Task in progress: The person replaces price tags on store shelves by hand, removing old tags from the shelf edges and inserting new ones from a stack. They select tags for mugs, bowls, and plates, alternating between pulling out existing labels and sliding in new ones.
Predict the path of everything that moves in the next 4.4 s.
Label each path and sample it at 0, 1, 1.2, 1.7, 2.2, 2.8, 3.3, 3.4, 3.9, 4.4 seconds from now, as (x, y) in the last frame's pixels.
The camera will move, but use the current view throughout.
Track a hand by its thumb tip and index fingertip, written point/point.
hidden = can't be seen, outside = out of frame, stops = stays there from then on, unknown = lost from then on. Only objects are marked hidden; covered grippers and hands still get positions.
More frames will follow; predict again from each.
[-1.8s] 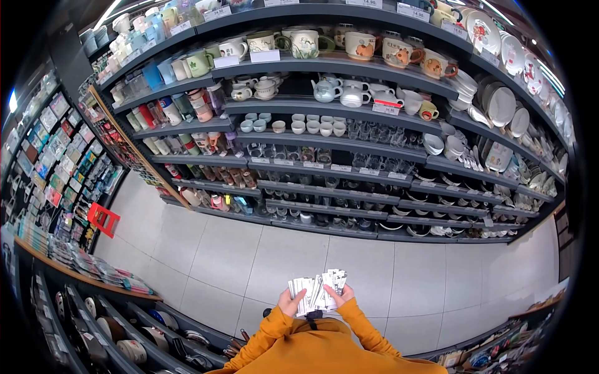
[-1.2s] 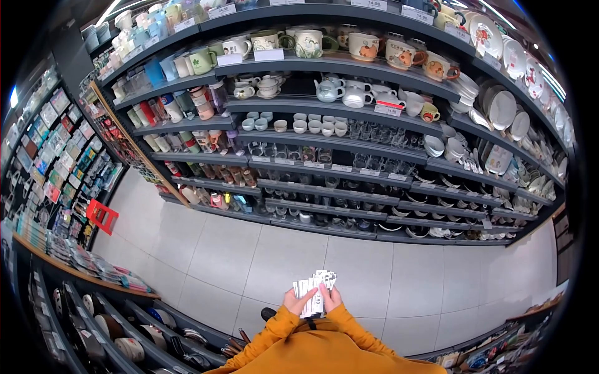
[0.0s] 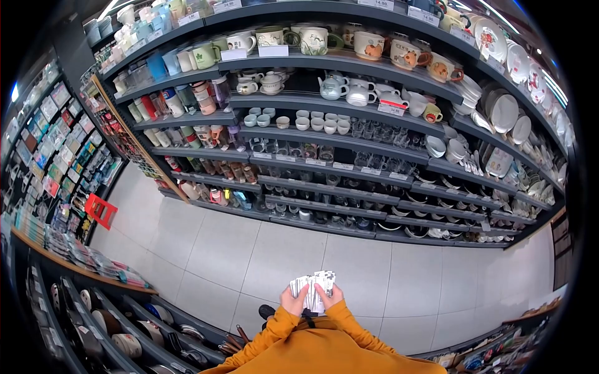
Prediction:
stack of white price tags: (313, 291) (314, 291) (314, 291) (320, 288) (316, 287) (314, 290) (318, 287) (322, 287) (319, 293) (318, 305)
left hand: (307, 287)/(307, 284) (304, 284)/(306, 277) (305, 283)/(308, 275) (299, 279)/(301, 271) (312, 283)/(309, 273) (307, 281)/(310, 273) (290, 274)/(295, 266) (285, 273)/(287, 264) (310, 285)/(320, 285) (320, 294)/(325, 285)
right hand: (316, 287)/(319, 285) (319, 288)/(320, 286) (319, 288)/(319, 286) (326, 283)/(326, 280) (322, 283)/(321, 280) (315, 287)/(315, 283) (322, 284)/(322, 280) (326, 282)/(325, 278) (316, 289)/(327, 274) (320, 302)/(330, 281)

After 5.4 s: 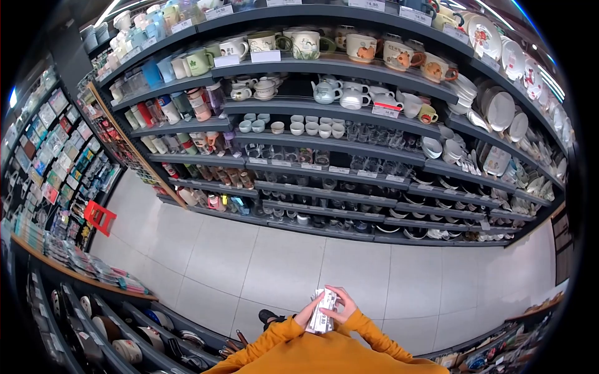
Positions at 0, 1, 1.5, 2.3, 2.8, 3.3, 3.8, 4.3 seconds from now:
stack of white price tags: (321, 310) (317, 318) (316, 315) (319, 313) (310, 303) (308, 273) (335, 259) (324, 262)
white 19.80 price tag: hidden (317, 319) (317, 316) hidden hidden (309, 268) (337, 255) (326, 256)
left hand: (320, 296)/(335, 303) (317, 316)/(327, 324) (322, 310)/(330, 314) (323, 307)/(320, 289) (318, 299)/(314, 283) (300, 266)/(292, 249) (333, 267)/(336, 236) (321, 267)/(330, 244)
right hand: (323, 311)/(330, 285) (319, 304)/(314, 297) (320, 300)/(312, 292) (314, 327)/(310, 323) (305, 320)/(306, 315) (318, 273)/(320, 261) (351, 259)/(360, 231) (364, 267)/(362, 238)

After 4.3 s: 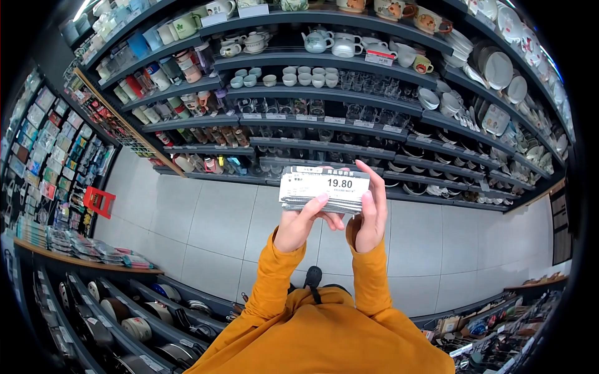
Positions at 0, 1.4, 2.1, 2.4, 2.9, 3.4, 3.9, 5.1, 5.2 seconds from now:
stack of white price tags: (324, 191) (226, 166) (165, 175) (165, 174) (159, 173) (157, 174) (156, 174) (167, 167) (171, 166)
white 19.80 price tag: (325, 184) (231, 157) (168, 170) (168, 164) (162, 163) (160, 164) (158, 165) (169, 162) (174, 162)
left hand: (321, 196)/(329, 174) (219, 166)/(229, 139) (159, 166)/(172, 164) (155, 160)/(172, 160) (149, 159)/(166, 159) (147, 161)/(164, 159) (145, 161)/(163, 159) (169, 162)/(177, 151) (170, 161)/(177, 152)
right hand: (367, 194)/(362, 164) (250, 194)/(256, 170) (180, 184)/(178, 168) (172, 183)/(170, 171) (177, 188)/(165, 178) (175, 190)/(164, 183) (175, 191)/(164, 185) (177, 182)/(174, 172) (178, 185)/(174, 171)

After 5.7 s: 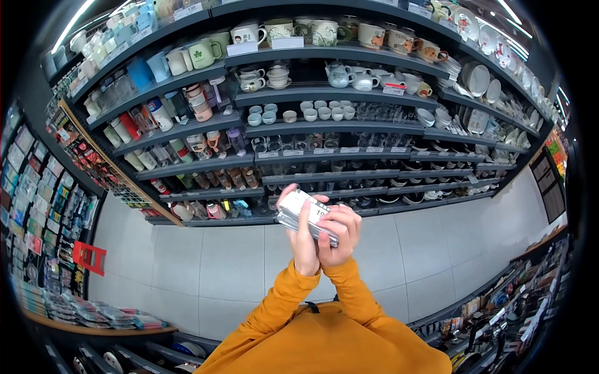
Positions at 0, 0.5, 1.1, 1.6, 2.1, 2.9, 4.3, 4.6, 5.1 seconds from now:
stack of white price tags: (309, 218) (366, 206) (381, 197) (296, 203) (218, 252) (199, 201) (159, 161) (208, 171) (280, 197)
white 19.80 price tag: (311, 210) (368, 198) (389, 184) (307, 184) (226, 203) (223, 152) hidden (223, 159) (223, 159)
white 42.50 price tag: hidden hidden hidden (300, 205) (220, 251) (201, 200) (167, 160) (218, 167) (300, 187)
left hand: (305, 206)/(291, 184) (370, 202)/(369, 186) (391, 190)/(382, 180) (301, 196)/(302, 191) (221, 246)/(225, 243) (200, 201)/(207, 197) (162, 156)/(171, 152) (211, 168)/(219, 161) (287, 196)/(292, 188)
right hand: (316, 229)/(323, 222) (387, 213)/(393, 197) (405, 191)/(407, 190) (324, 187)/(326, 184) (235, 200)/(238, 198) (226, 151)/(227, 150) (178, 157)/(179, 162) (233, 170)/(235, 172) (321, 192)/(321, 194)

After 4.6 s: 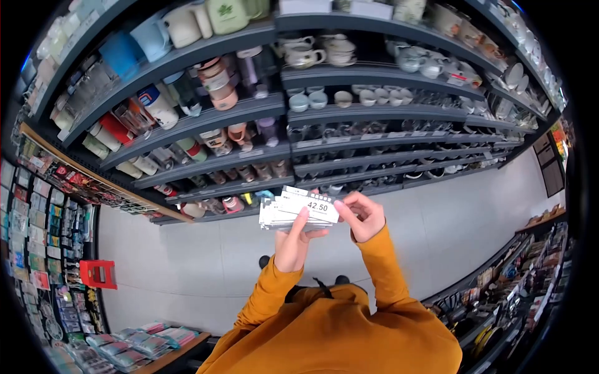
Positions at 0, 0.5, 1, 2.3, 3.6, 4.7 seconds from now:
stack of white price tags: (295, 212) (419, 249) (403, 291) (394, 305) (210, 342) (142, 248)
white 42.50 price tag: (310, 204) (441, 236) (423, 282) (409, 296) (120, 241) (83, 96)
white 21.50 price tag: hidden hidden hidden hidden (211, 341) (144, 247)
left hand: (303, 210)/(307, 193) (429, 249)/(426, 234) (413, 288)/(411, 276) (401, 302)/(399, 294) (208, 343)/(215, 331) (140, 246)/(148, 238)
right hand: (338, 208)/(339, 209) (456, 238)/(453, 237) (435, 282)/(433, 280) (417, 294)/(416, 285) (140, 245)/(135, 224) (89, 86)/(93, 82)

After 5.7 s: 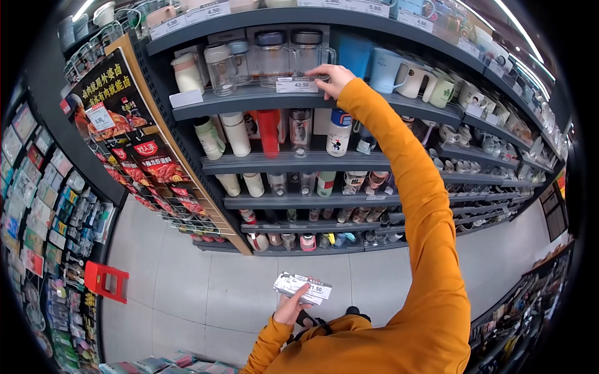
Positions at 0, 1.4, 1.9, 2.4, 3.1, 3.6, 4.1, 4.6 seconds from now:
stack of white price tags: (302, 288) (446, 333) (447, 333) (452, 324) (477, 264) (499, 233) (513, 225) (511, 234)
white 21.50 price tag: (307, 287) (500, 281) (504, 278) (499, 280) (510, 249) (514, 237) (536, 172) (531, 139)
left hand: (307, 286)/(311, 280) (450, 332)/(451, 322) (449, 329)/(451, 323) (456, 320)/(456, 316) (479, 261)/(479, 262) (502, 231)/(501, 234) (514, 223)/(512, 223) (512, 232)/(510, 230)
right hand: (316, 80)/(311, 72) (506, 286)/(504, 278) (510, 284)/(508, 274) (502, 288)/(502, 277) (512, 255)/(513, 250) (517, 239)/(515, 236) (538, 176)/(538, 174) (533, 139)/(533, 137)

